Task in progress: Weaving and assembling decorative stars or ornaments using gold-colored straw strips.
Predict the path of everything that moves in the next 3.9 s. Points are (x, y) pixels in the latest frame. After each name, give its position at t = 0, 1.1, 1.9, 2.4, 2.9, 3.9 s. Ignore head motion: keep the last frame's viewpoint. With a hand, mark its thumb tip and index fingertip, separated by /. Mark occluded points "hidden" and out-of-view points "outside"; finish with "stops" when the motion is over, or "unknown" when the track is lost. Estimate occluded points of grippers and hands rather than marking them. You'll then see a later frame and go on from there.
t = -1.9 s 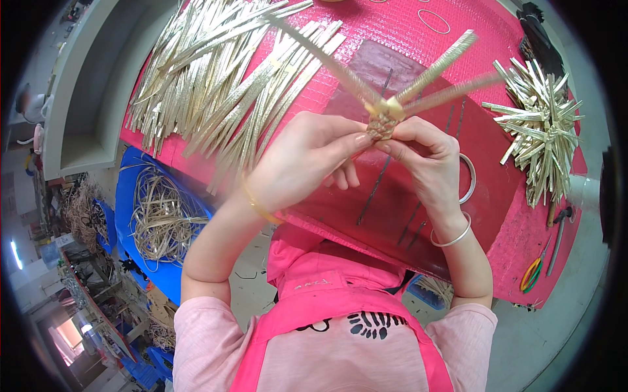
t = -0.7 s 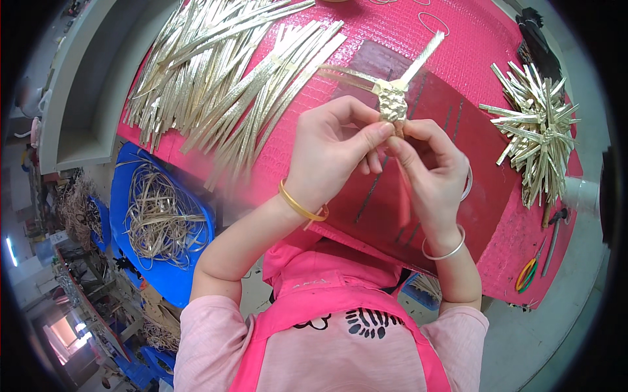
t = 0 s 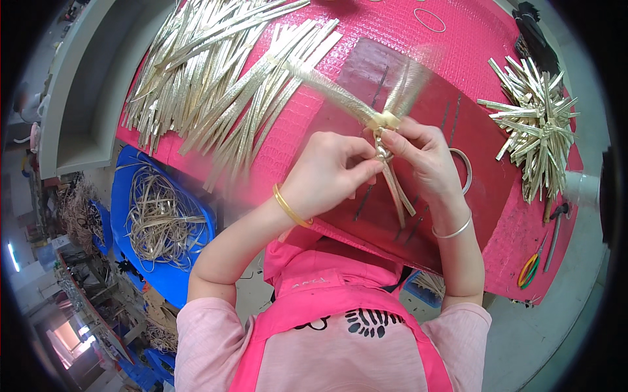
woven gold strip ornament: (383, 137) (380, 124) (399, 141) (410, 170) (412, 160) (399, 111)
roll of yellow tape: (458, 172) (458, 172) (460, 156) (481, 170) (482, 178) (450, 199)
left hand: (379, 165)/(377, 163) (376, 147)/(378, 148) (387, 160)/(391, 163) (392, 192)/(398, 191) (400, 185)/(404, 184) (391, 137)/(397, 136)
right hand: (382, 136)/(372, 127) (393, 139)/(382, 131) (472, 156)/(468, 140) (465, 159)/(476, 145) (464, 163)/(473, 152) (405, 191)/(406, 198)

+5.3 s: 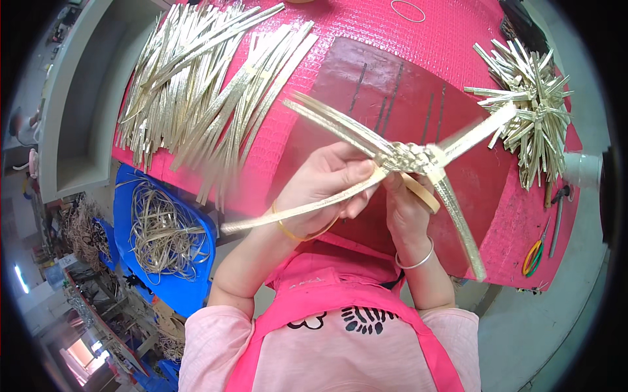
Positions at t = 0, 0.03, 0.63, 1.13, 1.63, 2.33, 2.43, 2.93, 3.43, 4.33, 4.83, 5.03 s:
woven gold strip ornament: (408, 159) (408, 156) (361, 131) (354, 120) (368, 122) (377, 145) (375, 144) (379, 141) (402, 173) (372, 136) (334, 116) (375, 115)
roll of yellow tape: (420, 192) (418, 189) (417, 185) (492, 188) (445, 189) (419, 179) (418, 180) (420, 178) (421, 179) (423, 181) (436, 158) (435, 152)
left hand: (364, 157)/(378, 149) (368, 157)/(384, 152) (356, 157)/(356, 143) (330, 119)/(327, 108) (350, 131)/(356, 132) (357, 161)/(371, 166) (357, 161)/(371, 166) (357, 157)/(371, 162) (369, 181)/(369, 160) (355, 172)/(357, 151) (329, 145)/(339, 139) (368, 147)/(380, 144)
right hand: (386, 171)/(385, 153) (387, 169)/(386, 151) (374, 155)/(376, 151) (497, 181)/(494, 174) (420, 166)/(409, 160) (380, 164)/(389, 123) (378, 162)/(396, 115) (376, 161)/(395, 141) (382, 174)/(382, 162) (364, 167)/(376, 168) (399, 173)/(392, 178) (418, 177)/(428, 149)

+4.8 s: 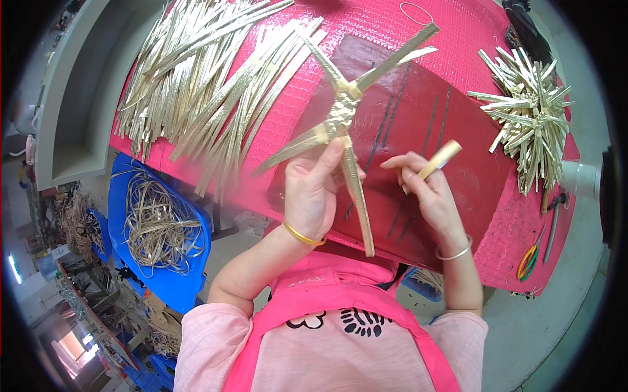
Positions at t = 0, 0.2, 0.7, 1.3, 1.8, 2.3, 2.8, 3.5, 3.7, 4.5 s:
woven gold strip ornament: (341, 114) (382, 115) (543, 113) hidden hidden hidden hidden hidden hidden hidden
taped bundle of gold strips: hidden hidden (265, 71) (365, 136) (372, 145) (392, 126) (390, 127) (382, 121) (380, 120) (381, 115)
taped bundle of gold strips: hidden hidden hidden (253, 59) (253, 61) (372, 126) (371, 121) (367, 121) (365, 116) (366, 110)
left hand: (335, 143)/(345, 137) (374, 147)/(386, 144) (283, 76)/(279, 72) (260, 58)/(254, 58) (260, 59)/(251, 56) (378, 116)/(374, 116) (375, 117)/(366, 115) (360, 135)/(364, 117) (364, 128)/(367, 118) (371, 115)/(357, 139)
right hand: (402, 174)/(395, 179) (420, 178)/(431, 151) (561, 128)/(562, 122) (375, 131)/(365, 136) (376, 142)/(374, 141) (404, 123)/(397, 122) (399, 131)/(395, 128) (390, 128)/(374, 120) (384, 127)/(378, 116) (382, 125)/(390, 118)

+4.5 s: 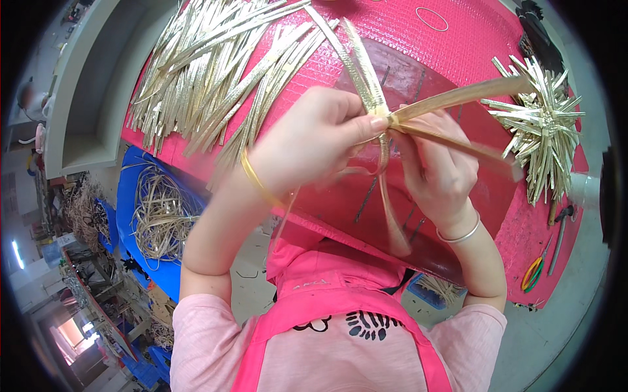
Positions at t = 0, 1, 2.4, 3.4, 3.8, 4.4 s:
taped bundle of gold strips: (381, 116) (383, 123) (371, 116) (392, 123) (381, 123) (374, 119)
left hand: (386, 120)/(371, 144) (376, 137)/(368, 130) (363, 141)/(358, 130) (376, 133)/(374, 126) (373, 138)/(381, 143) (365, 141)/(369, 138)
right hand: (397, 131)/(404, 124) (395, 143)/(395, 129) (382, 141)/(387, 136) (396, 136)/(393, 139) (389, 138)/(387, 132) (387, 141)/(385, 140)

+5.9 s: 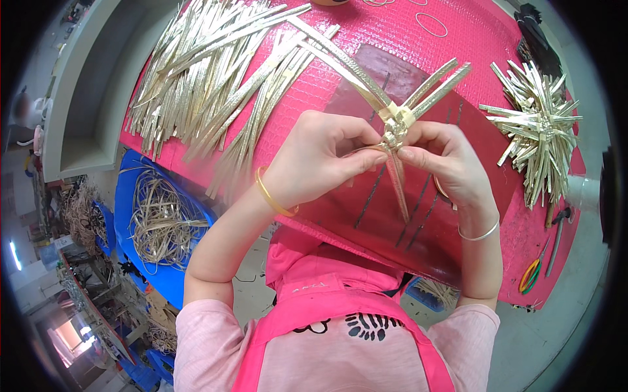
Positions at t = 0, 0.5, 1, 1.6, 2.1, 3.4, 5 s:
taped bundle of gold strips: (399, 125) (402, 127) (389, 118) (402, 109) (389, 109) (395, 120) (412, 173)
taped bundle of gold strips: (391, 123) (392, 125) (378, 116) (394, 105) (383, 104) (391, 118) (408, 172)
left hand: (378, 159)/(376, 155) (367, 132)/(370, 126) (366, 141)/(369, 140) (384, 149)/(381, 139) (385, 125)/(381, 132) (387, 146)/(389, 149) (397, 200)/(411, 197)
right hand: (406, 140)/(393, 142) (392, 132)/(388, 127) (384, 143)/(380, 133) (398, 139)/(393, 135) (400, 135)/(404, 117) (400, 140)/(403, 148) (482, 200)/(482, 192)

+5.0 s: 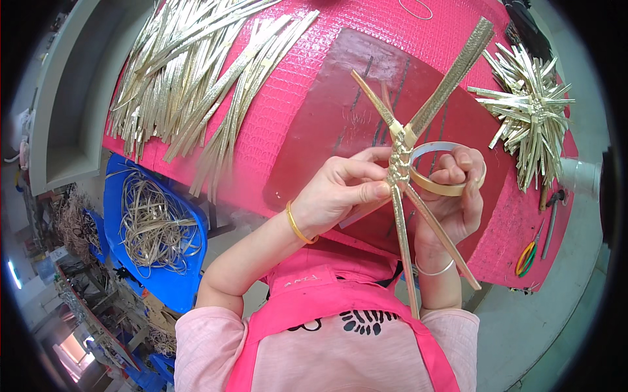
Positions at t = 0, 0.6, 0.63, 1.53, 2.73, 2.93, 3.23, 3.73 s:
roll of yellow tape: (444, 169) (456, 181) (456, 182) (453, 183) (439, 186) (445, 182) (442, 197) (439, 201)
taped bundle of gold strips: (401, 159) (415, 165) (416, 165) (413, 175) (395, 116) (401, 123) (398, 124) (432, 144)
taped bundle of gold strips: (397, 158) (411, 164) (412, 164) (409, 172) (391, 115) (397, 121) (394, 123) (430, 147)
left hand: (387, 188)/(401, 184) (397, 195)/(410, 189) (399, 194)/(411, 187) (401, 197)/(412, 193) (382, 150)/(390, 142) (385, 155)/(394, 144) (382, 143)/(393, 138) (386, 154)/(389, 134)
right hand: (476, 186)/(476, 177) (473, 211)/(478, 198) (472, 214)/(478, 199) (458, 207)/(466, 195) (395, 152)/(395, 157) (396, 151)/(397, 158) (404, 160)/(405, 157) (405, 168)/(405, 156)

